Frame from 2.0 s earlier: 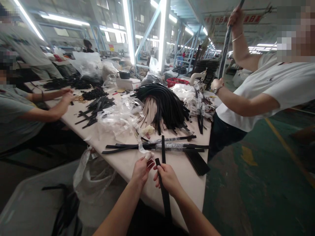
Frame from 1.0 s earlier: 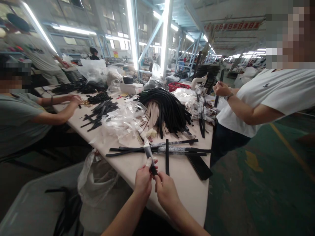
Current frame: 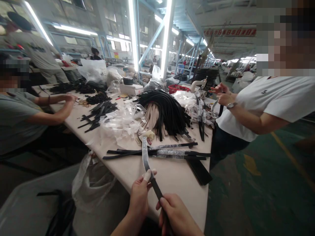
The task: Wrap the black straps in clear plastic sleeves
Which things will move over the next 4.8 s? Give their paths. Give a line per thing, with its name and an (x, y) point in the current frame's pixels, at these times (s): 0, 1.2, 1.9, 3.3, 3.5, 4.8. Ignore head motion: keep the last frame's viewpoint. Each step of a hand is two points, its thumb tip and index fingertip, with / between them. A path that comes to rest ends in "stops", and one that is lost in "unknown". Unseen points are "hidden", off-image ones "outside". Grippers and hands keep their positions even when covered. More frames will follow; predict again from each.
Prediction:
black strap: (156, 187) (160, 179) (162, 180) (146, 150) (147, 153) (150, 153)
clear plastic sleeve: (145, 154) (152, 154) (155, 165) (154, 152) (158, 148) (161, 148)
left hand: (156, 176)/(158, 177) (160, 171)/(163, 173) (144, 136)/(149, 136) (138, 146)/(139, 143) (147, 157)/(147, 157) (142, 157)/(146, 154)
right hand: (158, 192)/(155, 201) (162, 185)/(159, 199) (168, 193)/(166, 200) (170, 158)/(170, 160) (171, 139)/(170, 139) (159, 157)/(159, 160)

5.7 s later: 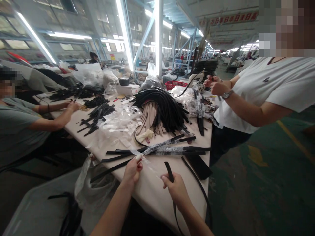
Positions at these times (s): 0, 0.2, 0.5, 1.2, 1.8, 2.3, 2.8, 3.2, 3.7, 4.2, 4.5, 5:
black strap: (176, 213) (179, 213) (180, 212) (165, 204) (165, 206) (169, 207) (167, 203) (163, 199) (167, 202) (168, 204) (168, 205) (168, 206)
clear plastic sleeve: (145, 161) (150, 164) (147, 159) (147, 155) (143, 158) (143, 156) (145, 159) (143, 159) (143, 156) (139, 156) stops
left hand: (142, 157)/(142, 156) (139, 152)/(137, 153) (134, 146)/(133, 146) (147, 155)/(147, 151) (139, 147)/(139, 142) (132, 126)/(131, 123) (124, 125)/(123, 122) (149, 174)/(151, 177) (154, 168)/(155, 172) (152, 163)/(153, 165) stops
right hand: (163, 177)/(163, 182) (167, 178)/(167, 183) (173, 181)/(175, 184) (148, 167)/(149, 166) (150, 173)/(150, 176) (153, 181)/(154, 183) (153, 180)/(153, 182) (147, 175)/(149, 178) (155, 171)/(155, 177) (161, 166)/(158, 177) (157, 168)/(154, 182) (156, 169)/(154, 182)

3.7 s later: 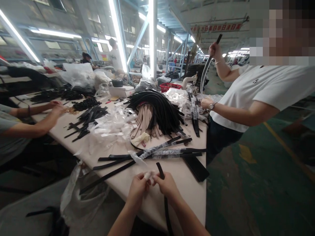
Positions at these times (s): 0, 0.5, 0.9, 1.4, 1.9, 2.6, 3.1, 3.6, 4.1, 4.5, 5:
black strap: (167, 210) (168, 212) (168, 214) (168, 215) (163, 210) (157, 200) (161, 205) (157, 200) (158, 194) (153, 183) (154, 181)
clear plastic sleeve: (139, 161) (136, 161) (137, 162) (137, 162) (138, 165) (139, 170) (140, 168) (136, 168) (131, 166) (137, 168) (141, 165)
left hand: (152, 174)/(152, 178) (150, 169)/(151, 170) stops
right hand: (153, 177)/(153, 183) (160, 172)/(156, 183) (155, 174)/(152, 189) (154, 175)/(152, 189) (149, 186)/(148, 193) (154, 196)/(152, 209) (159, 196)/(157, 209) (162, 205)/(159, 214) (165, 204)/(165, 215) (165, 197)/(164, 209) (162, 195)/(162, 208)

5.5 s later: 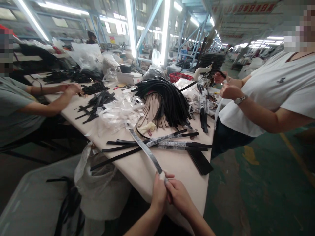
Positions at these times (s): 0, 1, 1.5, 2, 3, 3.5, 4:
black strap: (157, 167) (152, 163) (147, 154) (150, 156) (151, 142) stops
clear plastic sleeve: (147, 151) (162, 179) (150, 166) (156, 159) (161, 138) stops
black strap: hidden hidden hidden hidden (170, 105) (173, 102) (176, 161)
clear plastic sleeve: hidden hidden hidden hidden hidden (132, 121) (140, 149)
left hand: (163, 171)/(164, 171) (131, 132)/(135, 132) (146, 143)/(147, 143) (131, 143)/(132, 141) (140, 145)/(142, 146) (132, 126)/(133, 125) (140, 138)/(139, 138)
right hand: (166, 183)/(167, 196) (138, 138)/(138, 136) (111, 106)/(108, 110) (161, 164)/(159, 159) (171, 115)/(172, 116) (174, 109)/(172, 109) (165, 151)/(164, 155)

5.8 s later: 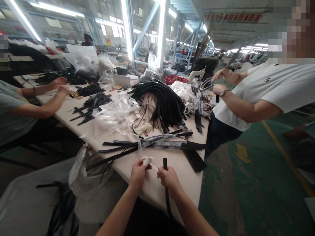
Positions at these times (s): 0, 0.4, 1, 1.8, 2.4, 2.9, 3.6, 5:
black strap: (167, 197) (167, 195) (167, 193) (174, 198) (173, 197) (174, 197) (159, 165) (156, 161)
clear plastic sleeve: (145, 157) (147, 157) (154, 151) (156, 148) (152, 148) (152, 147) (148, 145) (125, 138)
left hand: (150, 160)/(151, 159) (154, 159)/(153, 157) (159, 166)/(160, 167) (161, 157)/(160, 155) (160, 157)/(160, 157) (162, 157)/(161, 159) (156, 155)/(159, 160) (139, 147)/(144, 149)

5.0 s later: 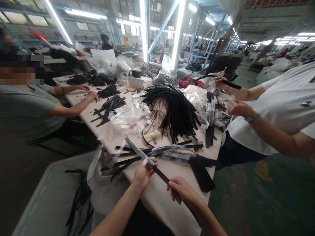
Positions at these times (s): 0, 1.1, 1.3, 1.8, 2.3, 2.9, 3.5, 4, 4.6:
black strap: (162, 176) (186, 181) (183, 177) (176, 185) (165, 176) (165, 166) (165, 166) (157, 170) (171, 138)
clear plastic sleeve: (135, 148) (159, 154) (165, 151) (162, 150) (149, 146) (157, 150) (157, 147) (165, 189) (154, 142)
left hand: (147, 158)/(152, 160) (172, 162)/(174, 160) (176, 159)/(173, 162) (171, 165)/(175, 173) (164, 166)/(167, 169) (168, 166)/(171, 168) (171, 173)/(171, 172) (145, 128)/(147, 131) (158, 144)/(160, 145)
right hand: (168, 182)/(167, 190) (183, 174)/(183, 181) (181, 176)/(178, 177) (173, 175)/(171, 185) (168, 180)/(166, 188) (171, 177)/(170, 187) (165, 153)/(164, 158) (154, 147)/(152, 147) (226, 119)/(219, 123)

